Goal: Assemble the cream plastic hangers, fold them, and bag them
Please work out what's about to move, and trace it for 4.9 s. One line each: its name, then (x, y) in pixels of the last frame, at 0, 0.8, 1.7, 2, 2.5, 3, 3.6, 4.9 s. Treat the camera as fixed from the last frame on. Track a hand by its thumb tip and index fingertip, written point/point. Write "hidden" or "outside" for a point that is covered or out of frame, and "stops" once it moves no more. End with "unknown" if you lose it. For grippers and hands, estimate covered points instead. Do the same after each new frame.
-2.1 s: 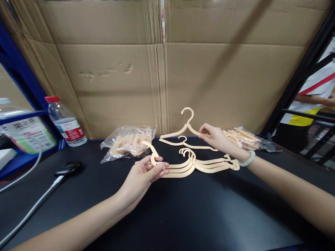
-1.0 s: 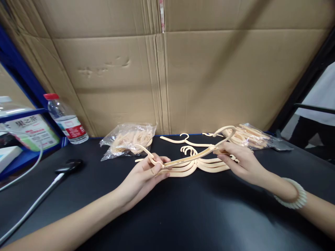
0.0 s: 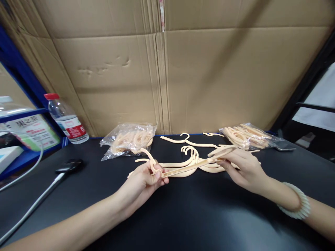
cream plastic folding hanger: (209, 160) (203, 159) (204, 144) (203, 145) (200, 162) stops
cream hanger end piece: (151, 160) (147, 159) (142, 163) (145, 173) (144, 181) (142, 182) (143, 180) (145, 176)
left hand: (166, 172)/(160, 172) (164, 176)/(157, 171) (164, 166)/(159, 169) (180, 205)/(184, 209) (178, 214)/(190, 214) (179, 213)/(188, 208) (178, 211)/(188, 206) (178, 211)/(187, 203)
right hand: (219, 160)/(215, 162) (219, 163)/(213, 163) (219, 157)/(212, 155) (216, 157)/(213, 159) (216, 177)/(218, 180) (214, 174)/(213, 171) (218, 175)/(219, 175) (217, 171)/(216, 171)

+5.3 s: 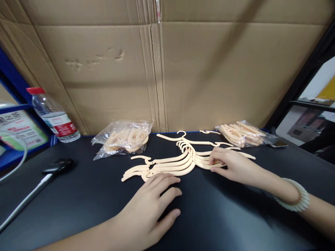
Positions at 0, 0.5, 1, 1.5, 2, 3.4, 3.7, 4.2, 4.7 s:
cream plastic folding hanger: (182, 139) (182, 139) (182, 139) (182, 139) (182, 139) (182, 139) (182, 139) (182, 139) (187, 126)
cream hanger end piece: (208, 132) (208, 132) (208, 132) (208, 132) (208, 132) (175, 151) (162, 170) (153, 168) (150, 164)
left hand: (175, 209)/(184, 198) (175, 209)/(184, 199) (174, 208)/(183, 200) (174, 208)/(183, 201) (174, 208)/(183, 201) (177, 188)/(179, 175) (175, 175)/(170, 183) (171, 172)/(165, 177) (168, 171)/(165, 175)
right hand: (214, 167)/(213, 168) (214, 166)/(212, 167) (214, 166)/(212, 168) (213, 164)/(212, 167) (217, 139)/(213, 140) (187, 154)/(191, 149) (173, 173)/(177, 176) (193, 141)/(194, 143) (204, 130)/(198, 130)

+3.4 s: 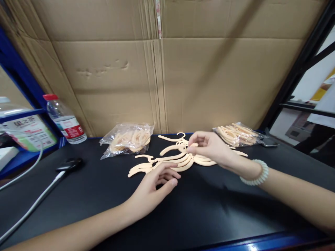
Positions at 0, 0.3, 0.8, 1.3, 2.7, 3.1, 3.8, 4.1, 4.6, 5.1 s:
cream plastic folding hanger: (182, 139) (182, 139) (181, 139) (186, 127) (205, 143) (204, 143) (204, 145) (205, 147) (206, 149) (204, 150)
cream hanger end piece: (175, 148) (164, 164) (156, 163) (154, 160) (141, 163) (139, 171) (146, 161) (148, 159) stops
left hand: (177, 179)/(179, 169) (175, 168)/(171, 176) (172, 166)/(167, 171) (169, 165)/(167, 169) (160, 160)/(154, 163) (160, 166)/(156, 166) (163, 162)/(160, 167) (165, 167)/(160, 171) (166, 168)/(165, 168) (165, 165)/(161, 168)
right hand: (185, 151)/(189, 146) (173, 166)/(177, 170) (191, 141)/(192, 143) (201, 131)/(195, 130) (212, 151)/(208, 146) (211, 152)/(207, 149) (211, 153)/(208, 153) (213, 153)/(210, 152) (213, 153)/(210, 152) (212, 155)/(209, 155)

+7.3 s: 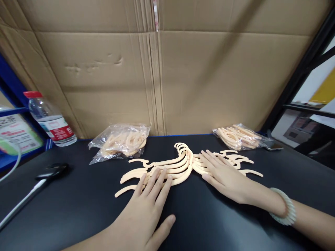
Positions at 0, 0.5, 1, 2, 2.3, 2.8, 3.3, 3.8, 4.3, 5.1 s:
cream plastic folding hanger: (191, 160) (190, 151) (190, 149) (186, 147) (187, 153) stops
cream plastic folding hanger: (192, 163) (191, 155) (190, 153) (187, 151) (188, 157) stops
stack of cream plastic hangers: (188, 155) (188, 148) (188, 146) (185, 143) (185, 147) stops
left hand: (173, 213)/(176, 179) (169, 193)/(173, 166) (171, 190)/(173, 163) (168, 194)/(175, 174) (168, 195)/(179, 178) (173, 212)/(191, 203) stops
right hand: (203, 175)/(198, 157) (199, 165)/(195, 150) (197, 163)/(194, 147) (197, 175)/(197, 152) (201, 172)/(198, 154) (205, 187)/(193, 180) (205, 187)/(193, 181) (205, 187)/(193, 180) (205, 187)/(193, 180) (205, 184)/(194, 181)

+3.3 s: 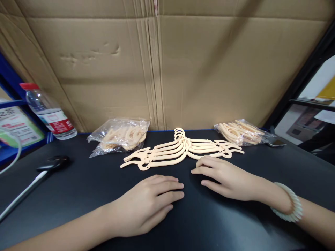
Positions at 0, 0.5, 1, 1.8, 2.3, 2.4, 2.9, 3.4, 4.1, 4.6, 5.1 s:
cream plastic folding hanger: (187, 151) (187, 151) (187, 151) (187, 151) (187, 151) (187, 151) (187, 151) (187, 152) (187, 152) (190, 144) (198, 137)
left hand: (170, 206)/(188, 198) (170, 206)/(189, 198) (170, 205)/(188, 198) (170, 205)/(190, 198) (170, 206)/(188, 197) (170, 206)/(188, 198) (169, 205)/(187, 198) (170, 204)/(187, 197) (169, 204)/(186, 193) (167, 198)/(184, 187) (162, 175)/(165, 168)
right hand: (203, 182)/(191, 175) (203, 182)/(192, 175) (204, 181)/(192, 175) (204, 179)/(192, 175) (205, 166)/(197, 166) (207, 163)/(200, 162) (211, 157)/(200, 154) (214, 154)/(207, 153) (207, 161)/(208, 163) (208, 158)/(212, 160) (209, 151)/(209, 151)

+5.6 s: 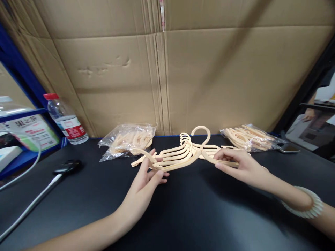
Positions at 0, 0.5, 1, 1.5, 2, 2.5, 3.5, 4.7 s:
cream plastic folding hanger: (202, 149) (194, 152) (192, 148) (189, 146) (192, 161) (191, 214) (198, 225) (194, 210)
left hand: (163, 167)/(158, 152) (171, 173)/(176, 173) (170, 169)/(171, 174) (166, 167)/(169, 171) (166, 164)/(163, 163) (175, 173)/(171, 172) (189, 189)/(189, 180) (183, 181)/(182, 173)
right hand: (216, 163)/(217, 165) (215, 167)/(210, 165) (222, 155)/(224, 154) (221, 155)/(218, 152) (221, 155)/(216, 150) (209, 172)/(206, 158) (211, 174)/(203, 170) (203, 189)/(191, 188)

